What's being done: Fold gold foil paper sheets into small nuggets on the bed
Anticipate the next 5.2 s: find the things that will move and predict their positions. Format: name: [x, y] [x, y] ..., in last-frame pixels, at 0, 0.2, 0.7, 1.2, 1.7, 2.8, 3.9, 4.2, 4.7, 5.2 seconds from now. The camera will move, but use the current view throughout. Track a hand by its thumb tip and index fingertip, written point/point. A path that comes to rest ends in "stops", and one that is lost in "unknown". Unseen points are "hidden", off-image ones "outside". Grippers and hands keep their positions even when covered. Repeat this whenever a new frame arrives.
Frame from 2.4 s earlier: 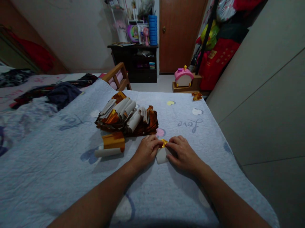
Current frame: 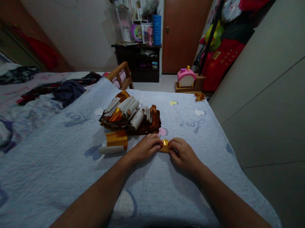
right hand: [172, 151]/[167, 152] [168, 155]/[168, 156] [168, 150]/[164, 150] [166, 155]/[166, 158] [169, 150]/[168, 152] [169, 149]/[168, 152] [169, 149]/[168, 150] [168, 149]/[166, 149] [166, 152]/[164, 146] [174, 156]/[162, 146]

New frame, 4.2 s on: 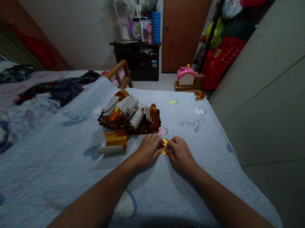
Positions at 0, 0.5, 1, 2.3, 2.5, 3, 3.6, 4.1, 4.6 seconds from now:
gold foil paper sheet: [165, 148] [165, 148] [166, 149] [170, 151] stops
left hand: [161, 150]/[163, 148] [161, 149]/[163, 147] [161, 150]/[162, 147] [165, 156]/[169, 149] [165, 156]/[171, 147] [166, 157]/[172, 149] [166, 155]/[169, 145] [164, 147]/[170, 145] [166, 150]/[171, 149]
right hand: [168, 149]/[166, 149] [166, 151]/[164, 146] [174, 155]/[162, 145] [178, 147]/[179, 148] [177, 149]/[178, 150] [178, 148]/[178, 150] [177, 148]/[176, 144] [176, 147]/[177, 147] [171, 170]/[172, 153]

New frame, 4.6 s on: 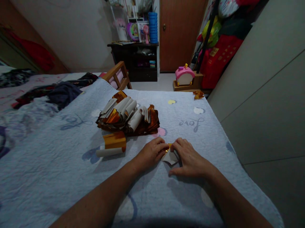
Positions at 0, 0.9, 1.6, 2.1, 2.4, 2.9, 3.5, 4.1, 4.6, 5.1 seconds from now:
left hand: [166, 151]/[171, 149] [167, 152]/[172, 149] [167, 156]/[172, 148] [167, 156]/[169, 153] [167, 156]/[171, 153] [167, 155]/[170, 153] [165, 157]/[169, 154] [165, 158]/[167, 155] [167, 156]/[166, 154] [169, 158]/[167, 154]
right hand: [171, 170]/[171, 153] [171, 153]/[173, 154] [179, 147]/[182, 151] [180, 149]/[180, 150] [179, 149]/[175, 151] [182, 149]/[175, 149] [171, 161]/[168, 166] [171, 157]/[173, 162] [171, 156]/[173, 161] [172, 155]/[172, 158]

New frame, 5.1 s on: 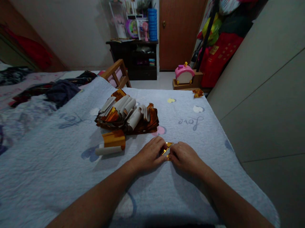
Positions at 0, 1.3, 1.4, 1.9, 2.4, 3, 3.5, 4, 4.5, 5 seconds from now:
left hand: [168, 156]/[166, 153] [168, 157]/[166, 153] [167, 157]/[165, 152] [169, 157]/[164, 157] [169, 158]/[165, 157] [167, 158]/[165, 157] [166, 158]/[167, 156] [163, 151]/[165, 154] [165, 155]/[166, 155] [167, 158]/[166, 154]
right hand: [171, 153]/[171, 156] [171, 152]/[172, 156] [171, 153]/[172, 156] [171, 152]/[172, 156] [172, 155]/[173, 157] [179, 156]/[180, 152] [184, 149]/[181, 149] [183, 157]/[176, 156] [180, 157]/[173, 159] [180, 161]/[173, 157]

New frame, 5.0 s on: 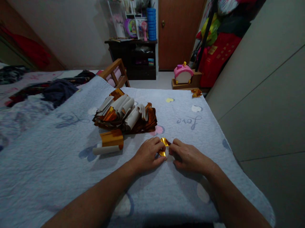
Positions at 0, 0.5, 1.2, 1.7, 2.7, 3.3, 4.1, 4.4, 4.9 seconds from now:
right hand: [178, 160]/[171, 156] [179, 155]/[174, 153] [179, 160]/[172, 153] [180, 157]/[176, 156] [178, 154]/[175, 150] [170, 152]/[168, 154] [172, 154]/[168, 157] [172, 155]/[168, 160] [170, 154]/[166, 158]

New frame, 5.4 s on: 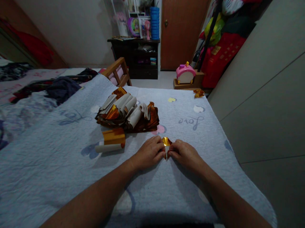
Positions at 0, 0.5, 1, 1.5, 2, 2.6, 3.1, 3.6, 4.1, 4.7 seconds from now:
left hand: [165, 153]/[165, 155] [165, 153]/[164, 156] [164, 150]/[163, 154] [165, 149]/[163, 154] [164, 151]/[163, 154] [164, 151]/[162, 153] stops
right hand: [171, 153]/[170, 155] [174, 160]/[167, 161] [172, 158]/[165, 163] [171, 159]/[166, 164] [166, 156]/[167, 161] [170, 156]/[164, 158] [169, 157]/[163, 161] [171, 159]/[166, 164] [174, 162]/[174, 171] [184, 161]/[177, 157]

